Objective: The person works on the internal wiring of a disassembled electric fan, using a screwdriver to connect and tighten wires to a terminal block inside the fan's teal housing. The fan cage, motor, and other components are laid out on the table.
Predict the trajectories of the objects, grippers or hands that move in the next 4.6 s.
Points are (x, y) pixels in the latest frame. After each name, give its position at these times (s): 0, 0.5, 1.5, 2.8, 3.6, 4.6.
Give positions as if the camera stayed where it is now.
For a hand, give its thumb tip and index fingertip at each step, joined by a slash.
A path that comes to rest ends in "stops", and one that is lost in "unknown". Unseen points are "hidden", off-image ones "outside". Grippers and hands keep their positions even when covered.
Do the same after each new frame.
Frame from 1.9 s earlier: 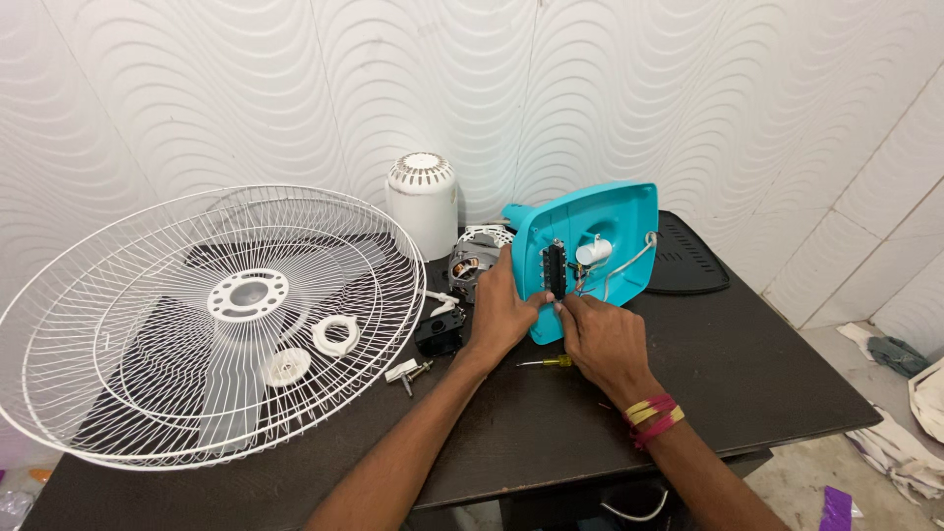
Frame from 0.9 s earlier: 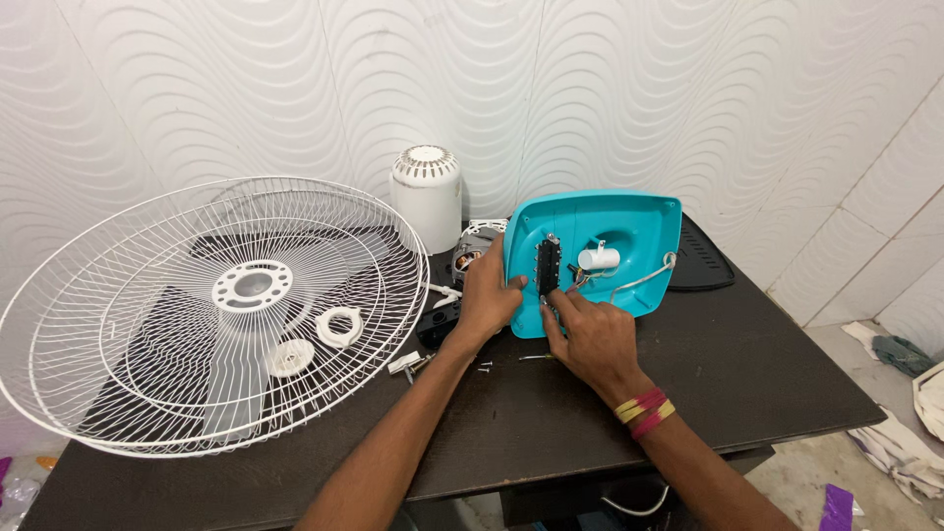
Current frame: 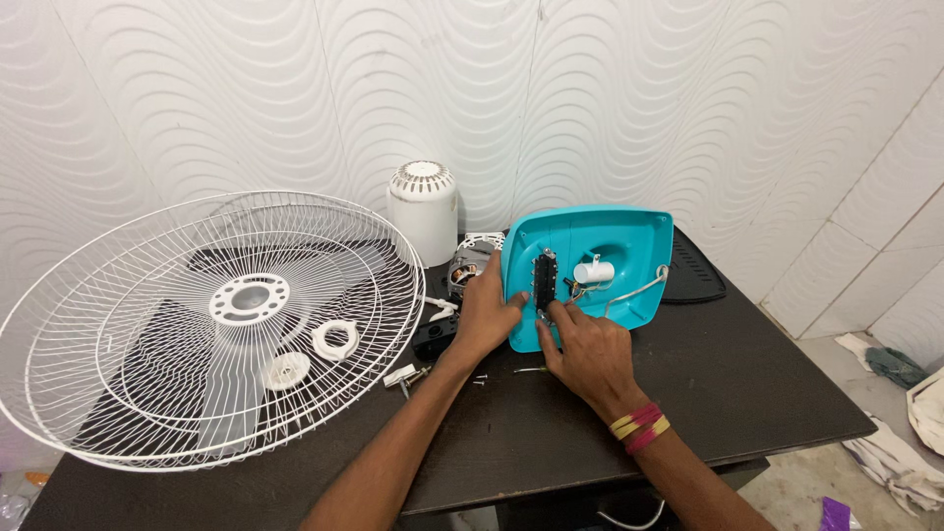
yellow-handled screwdriver: (543, 369) (543, 369) (543, 369) (543, 369) (543, 369) (601, 326)
left hand: (525, 295)/(512, 257) (532, 304)/(512, 264) (546, 307)/(516, 273) (548, 309)/(513, 271) (549, 322)/(513, 262) (548, 322)/(516, 264)
right hand: (540, 325)/(553, 314) (540, 320)/(550, 322) (543, 326)/(560, 317) (547, 327)/(558, 321) (558, 340)/(565, 324) (603, 342)/(603, 331)

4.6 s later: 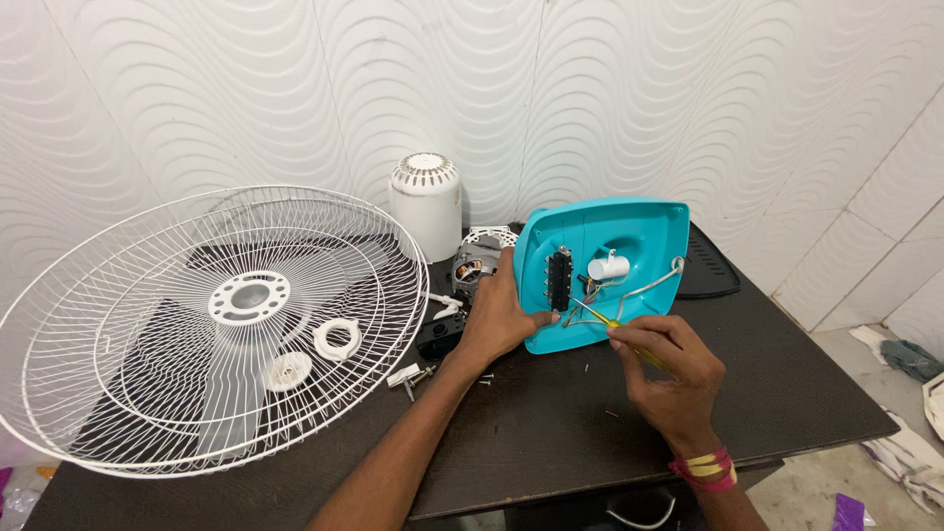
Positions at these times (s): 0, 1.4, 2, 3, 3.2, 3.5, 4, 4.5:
yellow-handled screwdriver: (614, 326) (597, 346) (599, 337) stops
right hand: (614, 340)/(615, 329) (586, 359)/(601, 345) (605, 345)/(618, 335) (594, 351)/(619, 331) (601, 342)/(617, 344) (600, 344)/(630, 332) (597, 345)/(628, 327) (596, 346)/(612, 336)

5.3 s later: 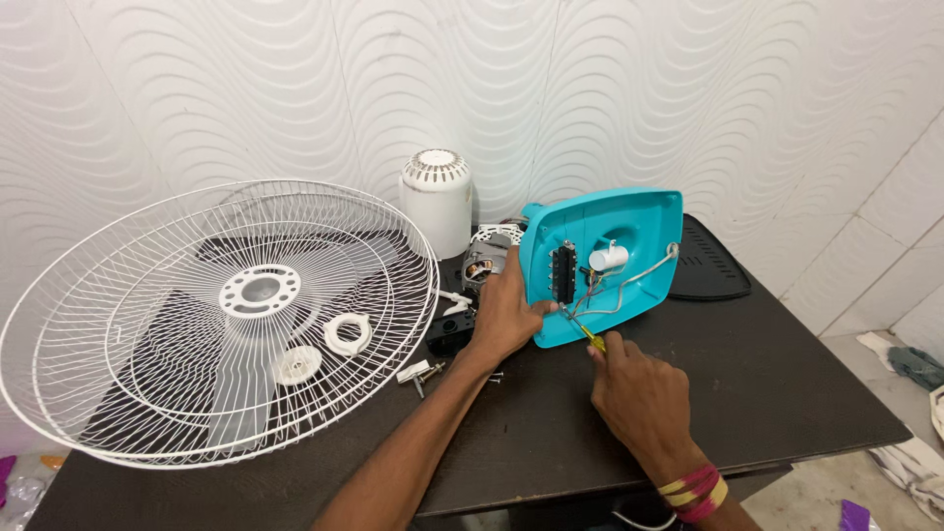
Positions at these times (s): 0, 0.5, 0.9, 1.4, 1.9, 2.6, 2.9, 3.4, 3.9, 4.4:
yellow-handled screwdriver: (597, 342) (583, 344) (565, 365) (669, 306) (622, 304) (623, 326) (638, 312) (622, 326) (663, 291) (668, 286)
wire bundle with terminal block: (592, 286) (592, 286) (592, 286) (592, 286) (593, 293) (600, 310) (604, 312) (595, 308) stops
left hand: (558, 306)/(531, 257) (542, 295)/(522, 254) (535, 290)/(520, 247) (547, 278)/(521, 245) (559, 307)/(575, 283) (567, 320)/(570, 308) (588, 325)/(589, 299) (597, 343)/(603, 336) (570, 353)/(598, 343) (559, 361)/(613, 337)
right hand: (593, 351)/(613, 361) (585, 350)/(597, 367) (567, 383)/(580, 360) (634, 321)/(649, 303) (616, 302)/(611, 280) (612, 336)/(612, 326) (626, 324)/(635, 318) (619, 340)/(619, 335) (661, 298)/(659, 287) (676, 283)/(669, 272)

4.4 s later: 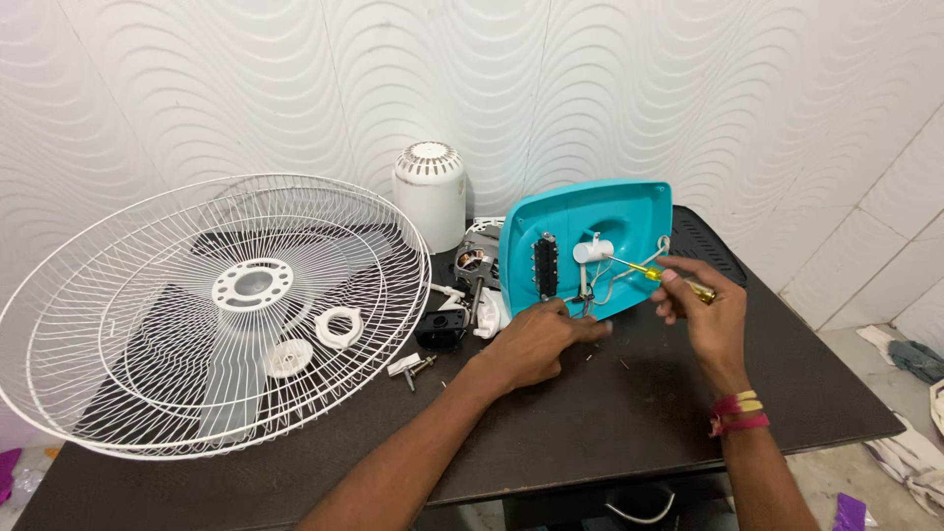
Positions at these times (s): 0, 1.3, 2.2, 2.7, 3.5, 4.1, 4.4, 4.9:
yellow-handled screwdriver: (661, 279) (620, 346) stops
left hand: (551, 354)/(605, 330) (571, 325)/(579, 322) (557, 324)/(579, 322) (559, 327)/(581, 324) (565, 320)/(592, 307) (535, 288)/(563, 253) (543, 321)/(552, 302) (582, 322)/(584, 318)
right hand: (668, 276)/(661, 265) (589, 338)/(597, 321) (596, 335)/(596, 330) (596, 337)/(598, 334) (590, 330)/(597, 339) (602, 329)/(613, 336) (595, 326)/(608, 327) (583, 333)/(584, 310)

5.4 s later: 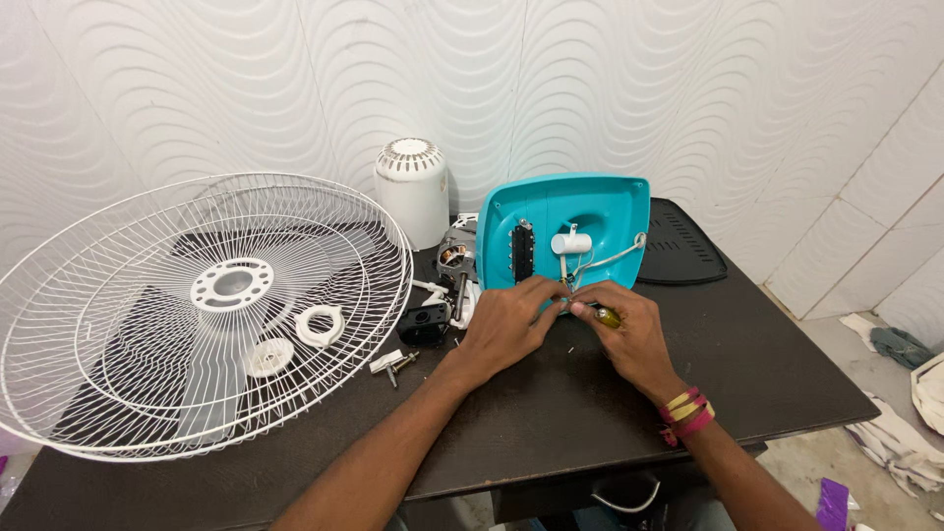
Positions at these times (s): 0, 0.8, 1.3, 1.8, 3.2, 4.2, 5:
yellow-handled screwdriver: (608, 316) (616, 320) (612, 320) (607, 325) (609, 325) (621, 324) (612, 287)
left hand: (563, 305)/(563, 294) (539, 286)/(535, 280) (566, 314)/(562, 304) (569, 318)/(563, 307) (574, 322)/(572, 312) (533, 330)/(563, 323) (532, 335)/(564, 331)
right hand: (574, 309)/(570, 301) (583, 308)/(579, 299) (579, 314)/(577, 304) (580, 314)/(577, 309) (584, 325)/(577, 308) (607, 324)/(597, 318) (629, 238)/(618, 246)

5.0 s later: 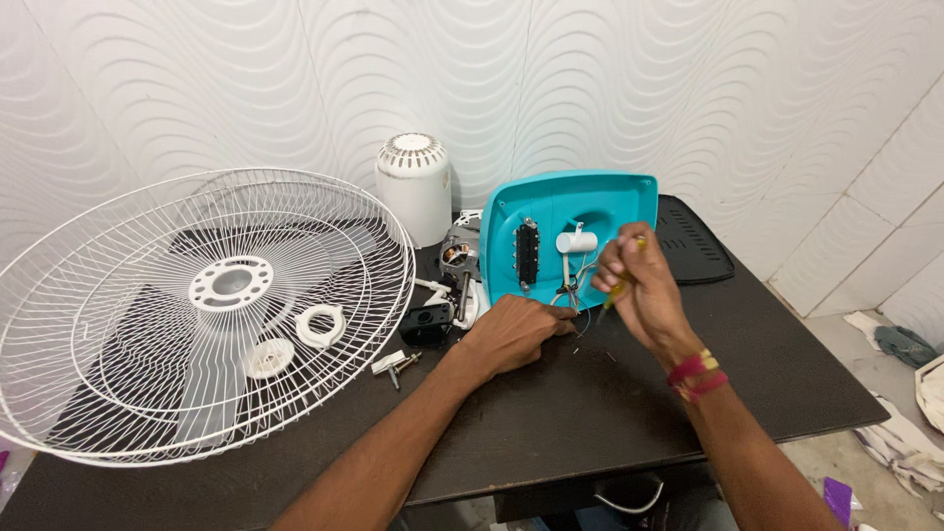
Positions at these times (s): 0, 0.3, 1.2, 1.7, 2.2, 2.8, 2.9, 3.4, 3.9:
yellow-handled screwdriver: (618, 288) (602, 274) (600, 277) (599, 278) (599, 276) (598, 277) (598, 276) (583, 284) (586, 284)
right hand: (636, 238)/(624, 247) (629, 232)/(608, 264) (624, 235)/(605, 272) (623, 238)/(604, 273) (624, 235)/(605, 271) (619, 239)/(604, 275) (617, 242)/(604, 277) (596, 254)/(591, 285) (600, 256)/(593, 287)

